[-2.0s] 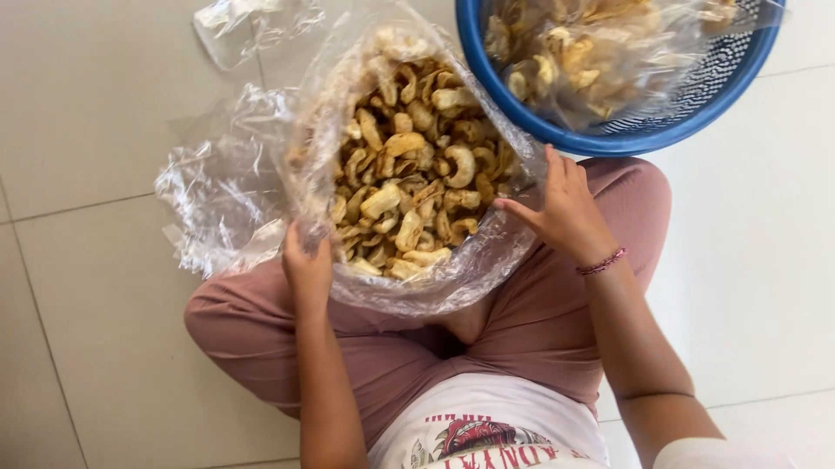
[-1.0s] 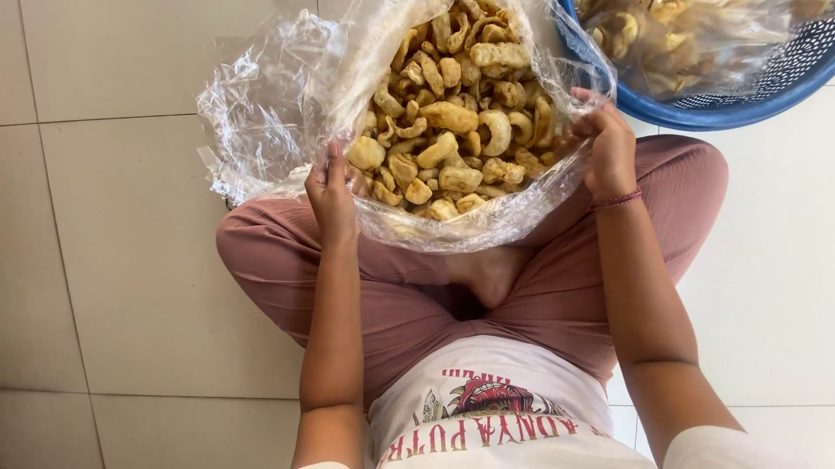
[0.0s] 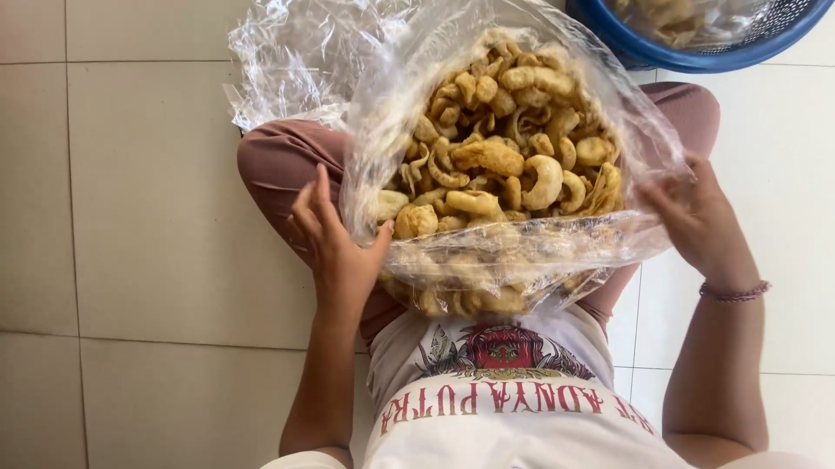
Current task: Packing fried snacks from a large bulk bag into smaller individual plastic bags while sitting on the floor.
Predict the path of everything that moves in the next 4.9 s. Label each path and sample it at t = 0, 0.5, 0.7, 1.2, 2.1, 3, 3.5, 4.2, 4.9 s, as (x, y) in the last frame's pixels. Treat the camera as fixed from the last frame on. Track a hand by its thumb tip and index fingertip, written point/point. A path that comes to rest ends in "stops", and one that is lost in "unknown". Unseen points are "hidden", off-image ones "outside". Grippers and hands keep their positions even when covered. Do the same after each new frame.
large clear bag of fried snacks: (502, 163) (506, 178) (506, 176) (506, 186) (507, 195) (524, 184) (514, 174) (491, 165) (508, 161)
left hand: (394, 226)/(338, 173) (488, 345)/(484, 338) (425, 236)/(415, 242) (431, 69)/(434, 80) (421, 109)/(429, 101) (435, 98)/(411, 74) (503, 321)/(515, 313) (278, 81)/(238, 79) (225, 63)/(223, 65)
right hand: (649, 191)/(658, 153) (631, 267)/(659, 272) (618, 275)/(610, 220) (610, 275)/(603, 221) (569, 126)/(626, 61) (632, 101)/(622, 104) (622, 111)/(662, 66) (453, 279)/(448, 253) (453, 260)/(458, 246)

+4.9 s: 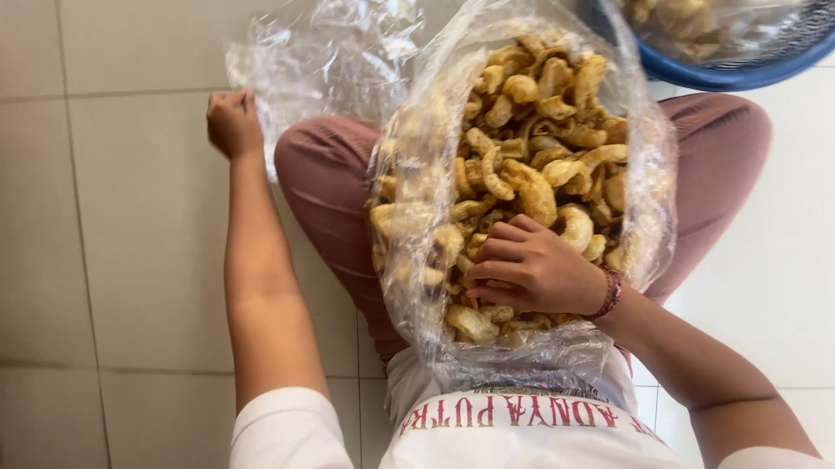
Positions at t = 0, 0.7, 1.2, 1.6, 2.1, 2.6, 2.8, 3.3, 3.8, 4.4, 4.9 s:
large clear bag of fried snacks: (522, 195) (509, 214) stops
small clear plastic bag: (287, 91) (423, 117) (518, 166) (502, 175) (497, 166) (478, 192) (471, 215) (466, 224) (466, 223) (465, 220) (479, 237)
left hand: (250, 95)/(248, 96) (344, 76)/(347, 73) (456, 144)/(456, 134) (448, 152)/(449, 149) (237, 91)/(235, 88) (475, 155)/(465, 103) (489, 186)/(493, 157) (487, 192)/(478, 186) (489, 191)/(476, 187) (462, 160)/(488, 177) (483, 199)/(492, 189)
right hand: (466, 291)/(471, 277) (505, 235)/(509, 206) (627, 142)/(575, 99) (558, 150)/(540, 149) (552, 157)/(549, 157) (517, 173)/(528, 150) (508, 183)/(519, 164) (501, 181)/(515, 171) (496, 177)/(508, 168) (490, 170)/(501, 169) (493, 185)/(497, 181)

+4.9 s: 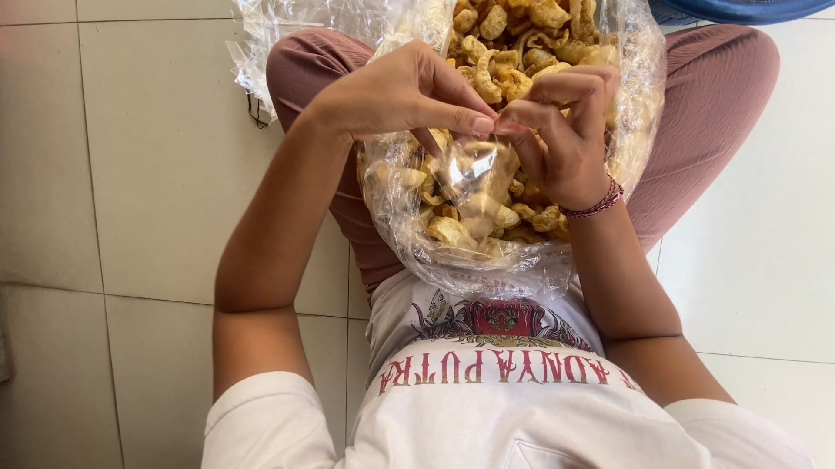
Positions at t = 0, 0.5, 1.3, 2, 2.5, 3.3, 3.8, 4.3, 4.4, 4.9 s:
small clear plastic bag: (476, 176) (485, 132) (502, 81) (524, 41) (509, 107) (469, 117) (490, 102) (487, 111) (452, 72) (463, 71)
left hand: (484, 129)/(495, 121) (486, 74)/(475, 69) (488, 38)/(493, 30) (528, 66)/(527, 61) (476, 179)/(483, 165) (489, 166)/(500, 37) (547, 184)/(534, 53) (481, 102)/(496, 22) (451, 70)/(481, 7) (429, 40)/(490, 9)
right hand: (496, 117)/(501, 114) (492, 124)/(498, 111) (508, 123)/(503, 110) (518, 120)/(527, 71) (487, 187)/(545, 100) (534, 180)/(520, 144) (524, 179)/(545, 118) (515, 181)/(541, 130) (548, 161)/(556, 144) (565, 172)/(587, 128)

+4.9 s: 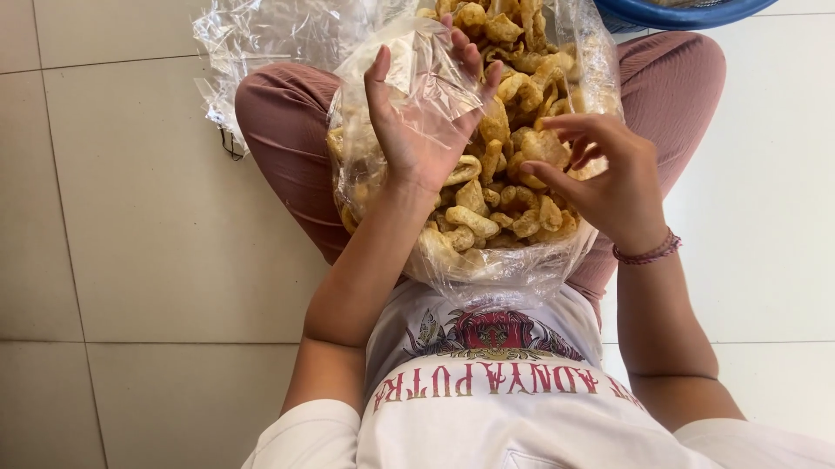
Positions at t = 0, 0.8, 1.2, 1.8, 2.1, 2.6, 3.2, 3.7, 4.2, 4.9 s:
small clear plastic bag: (420, 81) (413, 73) (421, 78) (417, 72) (423, 79) (457, 81) (449, 79) (450, 75) (464, 76) (491, 56)
curved fried snack piece: (539, 150) (514, 151) (519, 154) (514, 135) (518, 116) (513, 121) (507, 111) (505, 94) (506, 110) (501, 60)
left hand: (384, 53)/(441, 20) (395, 55)/(453, 12) (407, 57)/(466, 16) (449, 85)/(466, 16) (468, 86)/(499, 60) (499, 104)/(512, 26) (479, 97)/(530, 69) (490, 111)/(525, 76) (495, 112)/(490, 51) (506, 78)/(515, 42)
right hand: (530, 171)/(546, 128) (537, 168)/(550, 115) (552, 156)/(549, 108) (548, 141)/(551, 97) (551, 136)/(559, 89) (515, 166)/(566, 119) (510, 172)/(544, 133) (519, 145)/(543, 124) (516, 161)/(539, 119) (528, 92)/(528, 79)

